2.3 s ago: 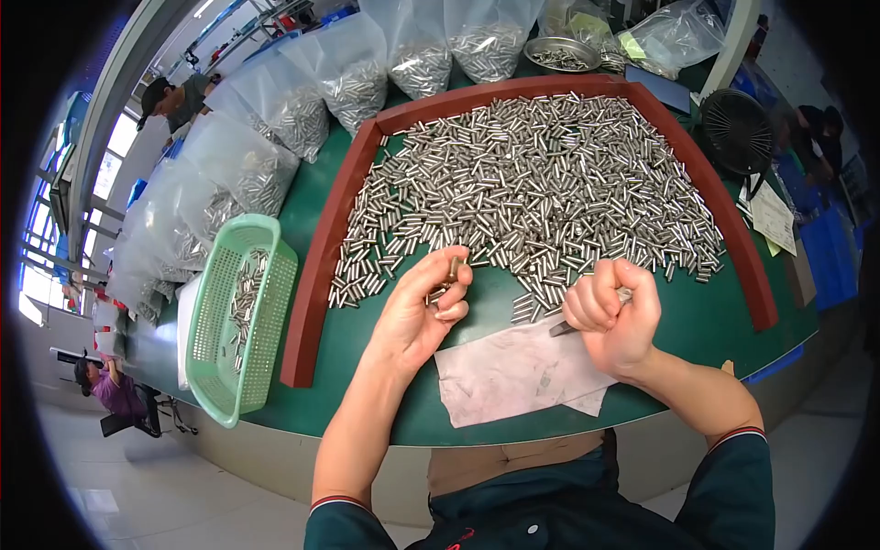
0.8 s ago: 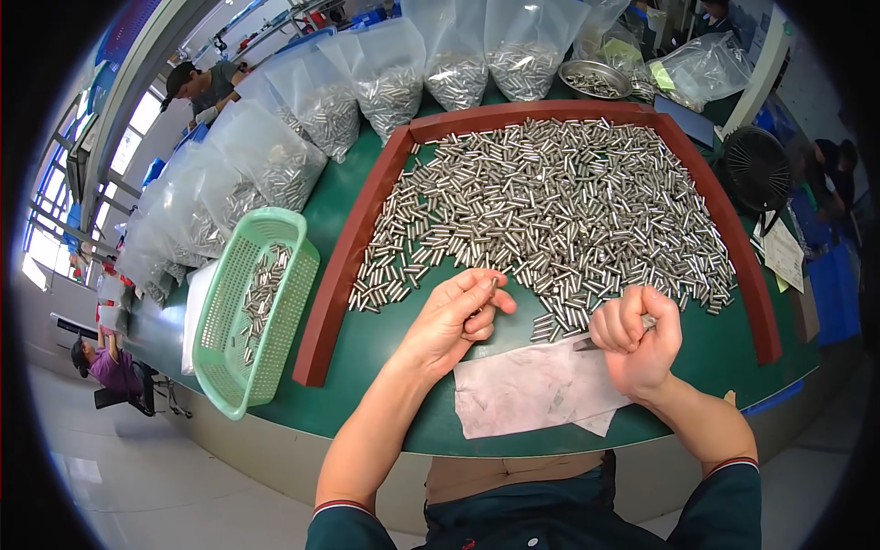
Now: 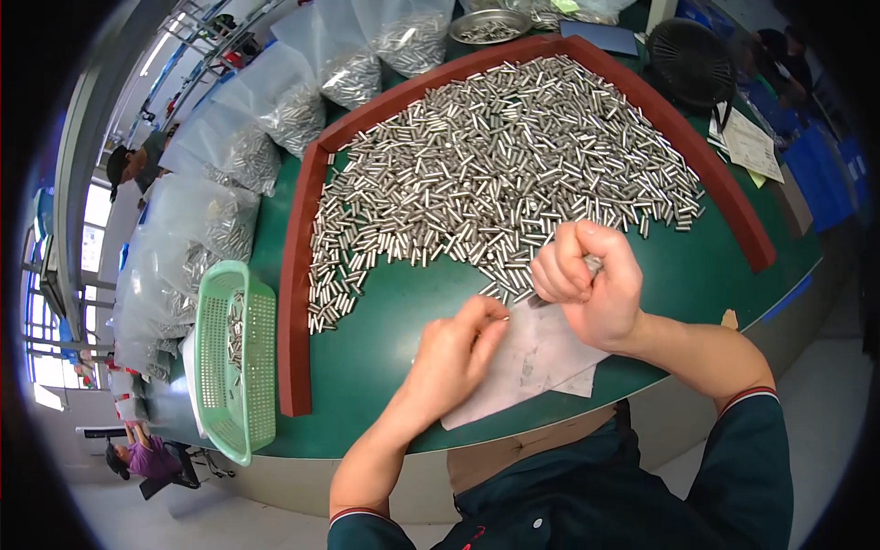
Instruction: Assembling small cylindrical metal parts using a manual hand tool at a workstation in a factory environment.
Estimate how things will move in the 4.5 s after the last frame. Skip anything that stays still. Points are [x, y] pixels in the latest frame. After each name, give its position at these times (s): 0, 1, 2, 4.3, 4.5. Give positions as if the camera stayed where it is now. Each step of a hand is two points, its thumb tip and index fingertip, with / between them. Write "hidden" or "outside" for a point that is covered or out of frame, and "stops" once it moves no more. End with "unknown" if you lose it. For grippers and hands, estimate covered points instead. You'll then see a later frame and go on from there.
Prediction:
metal scraper tool with wrapped handle: [567, 279] [550, 300] [565, 287] [720, 406] [728, 367]
handful of small metal cylinders: [492, 319] [501, 329] [443, 302] hidden hidden
left hand: [501, 327]/[492, 318] [501, 335]/[491, 333] [438, 292]/[440, 301] [417, 447]/[412, 437] [465, 441]/[463, 429]
right hand: [576, 221]/[589, 280] [551, 246]/[563, 299] [573, 225]/[590, 271] [691, 408]/[683, 399] [699, 361]/[700, 349]

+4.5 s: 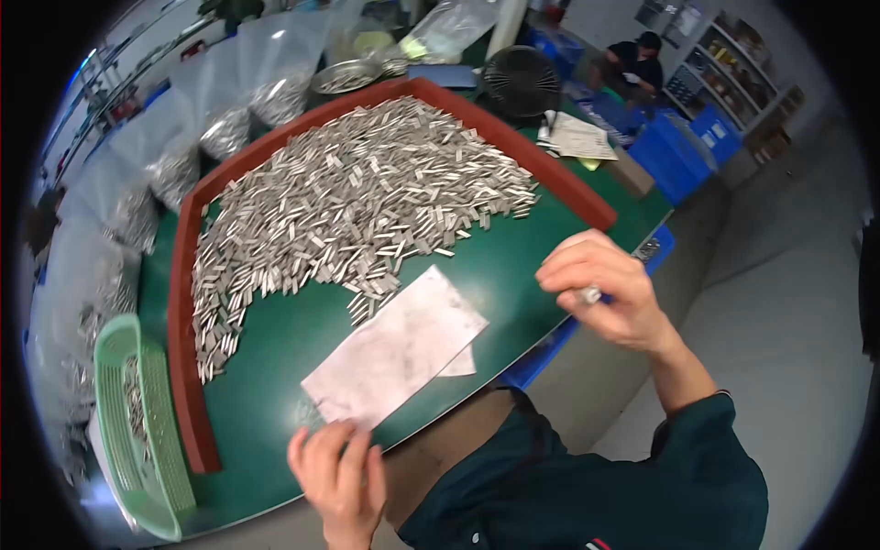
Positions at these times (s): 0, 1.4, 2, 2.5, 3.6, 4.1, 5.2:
metal scraper tool with wrapped handle: [584, 294] [480, 275] [494, 309] [507, 283] [499, 332] [484, 347] [502, 355]
large pile of metal cylinders: [355, 197] [355, 197] [355, 197] [355, 197] [362, 193] [369, 179] [351, 197]
right hand: [556, 302]/[551, 288] [488, 255]/[487, 258] [520, 326]/[505, 318] [513, 264]/[505, 271] [489, 341]/[504, 332] [451, 338]/[480, 346] [487, 360]/[505, 356]

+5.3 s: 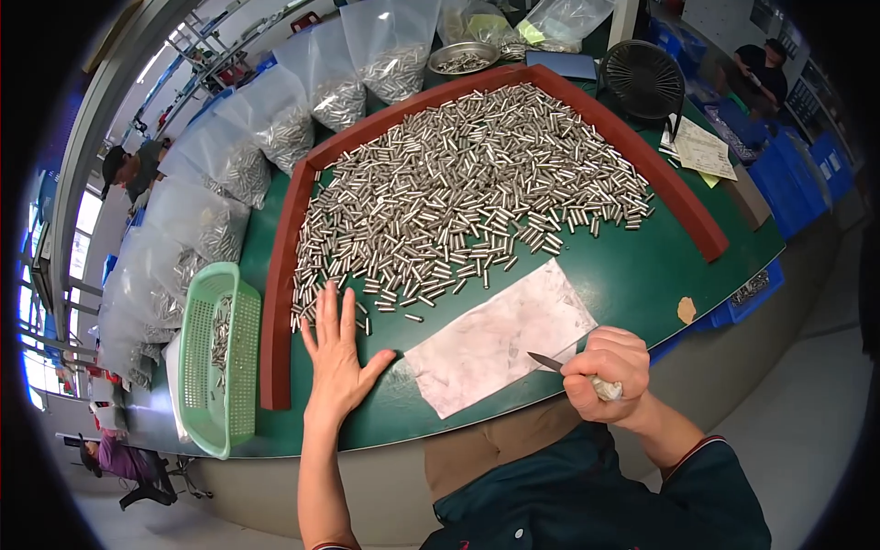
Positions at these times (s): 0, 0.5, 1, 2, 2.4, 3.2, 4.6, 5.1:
metal scraper tool with wrapped handle: [573, 374] [544, 297] [533, 287] [513, 274] [512, 271] [519, 266] [513, 272] [514, 271]
handful of small metal cylinders: hidden hidden hidden [450, 303] [443, 296] [446, 294] [400, 304] [418, 299]
left hand: [390, 352]/[344, 288] [417, 284]/[377, 225] [455, 365]/[458, 337] [452, 311]/[446, 306] [443, 300]/[445, 292] [445, 301]/[446, 288] [420, 287]/[423, 292] [434, 294]/[432, 288]
right hand: [555, 375]/[575, 373] [533, 291]/[550, 301] [516, 221]/[533, 278] [511, 220]/[531, 278] [523, 215]/[537, 273] [526, 212]/[541, 264] [513, 216]/[532, 264] [513, 217]/[531, 263]

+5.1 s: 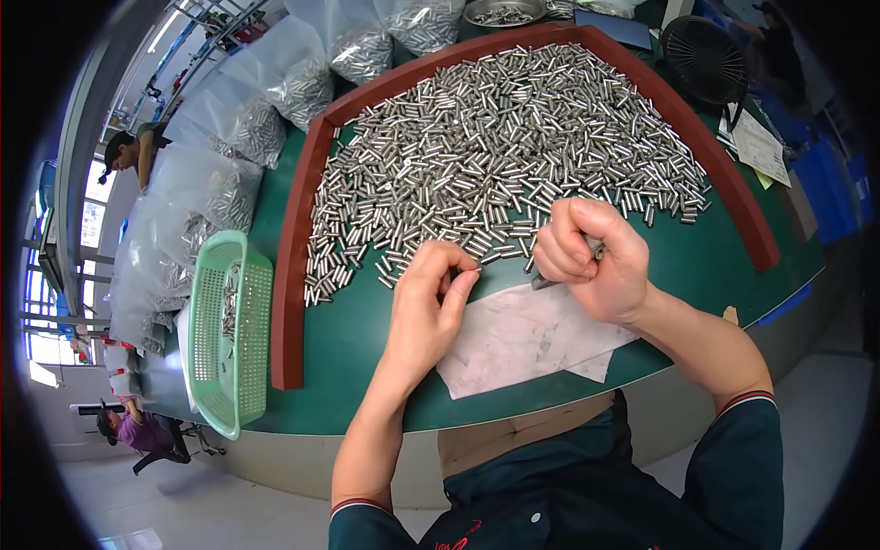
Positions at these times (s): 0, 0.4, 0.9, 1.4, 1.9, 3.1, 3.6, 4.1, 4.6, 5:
handful of small metal cylinders: [448, 280] [449, 266] [450, 271] [448, 263] [426, 249] [437, 268] [438, 259] [439, 260] [509, 309] [510, 305]
left hand: [468, 276]/[465, 269] [439, 260]/[454, 258] [440, 277]/[446, 268] [453, 265]/[450, 259] [421, 248]/[425, 237] [426, 254]/[433, 260] [436, 261]/[432, 261] [432, 257]/[439, 252] [513, 316]/[509, 305] [503, 312]/[496, 311]
right hand: [572, 202]/[588, 259] [573, 201]/[592, 256] [574, 199]/[593, 254] [574, 196]/[591, 249] [580, 196]/[596, 250] [578, 188]/[596, 241] unknown

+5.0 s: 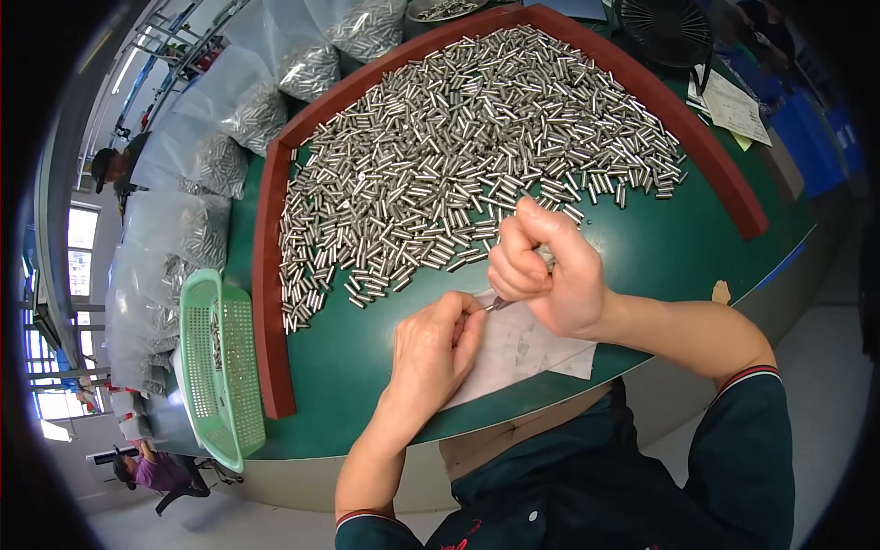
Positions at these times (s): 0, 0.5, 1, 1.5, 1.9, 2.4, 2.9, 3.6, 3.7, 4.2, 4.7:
metal scraper tool with wrapped handle: [524, 276] [518, 286] [515, 288] [517, 285] [521, 288] [501, 288] [541, 255] [530, 263] [527, 266] [519, 279] [519, 286]
handful of small metal cylinders: [481, 309] [484, 310] [482, 311] [486, 309] [487, 310] [466, 308] [436, 300] [428, 285] [435, 283] [474, 306] [478, 309]
left hand: [476, 317]/[468, 317] [477, 317]/[467, 316] [476, 318]/[467, 316] [477, 318]/[469, 315] [478, 320]/[470, 318] [474, 313]/[466, 313] [443, 301]/[441, 299] [446, 278]/[438, 275] [450, 279]/[440, 271] [473, 313]/[466, 310] [473, 315]/[466, 312]
right hand: [520, 195]/[545, 271] [509, 213]/[541, 281] [507, 223]/[540, 285] [509, 220]/[543, 284] [513, 225]/[545, 285] [486, 253]/[524, 303] [547, 177]/[570, 244] [532, 187]/[560, 248] [529, 189]/[558, 250] [515, 210]/[545, 271] [515, 221]/[544, 281]

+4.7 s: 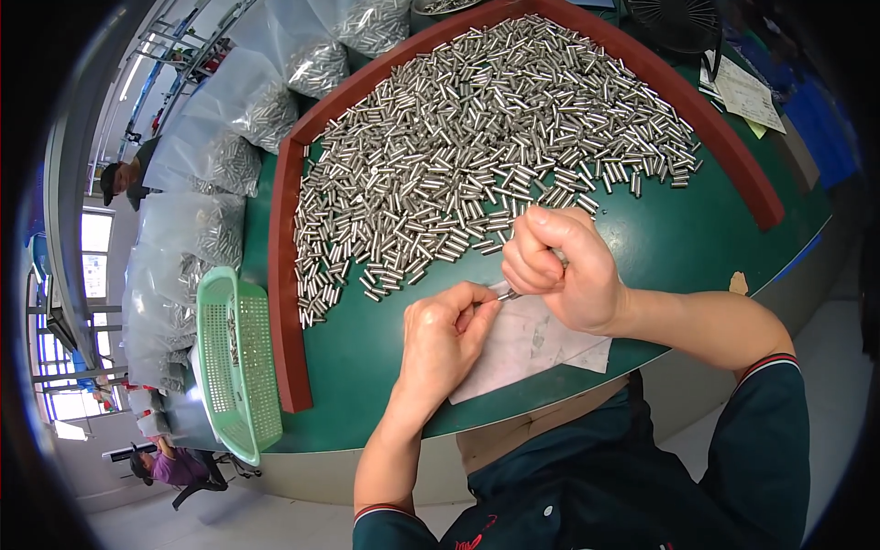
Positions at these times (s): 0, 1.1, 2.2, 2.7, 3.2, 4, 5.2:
metal scraper tool with wrapped handle: [533, 276] [544, 259] [533, 272] [526, 275] [519, 278] [535, 264] hidden
handful of small metal cylinders: [494, 300] [447, 288] [493, 302] [492, 304] [493, 299] [414, 290] [422, 286]
left hand: [489, 306]/[482, 304] [442, 289]/[447, 290] [489, 308]/[482, 308] [491, 311]/[483, 309] [491, 307]/[484, 309] [407, 266]/[424, 268] [440, 273]/[424, 276]
right hand: [528, 209]/[558, 270] [543, 183]/[571, 246] [528, 201]/[557, 264] unknown

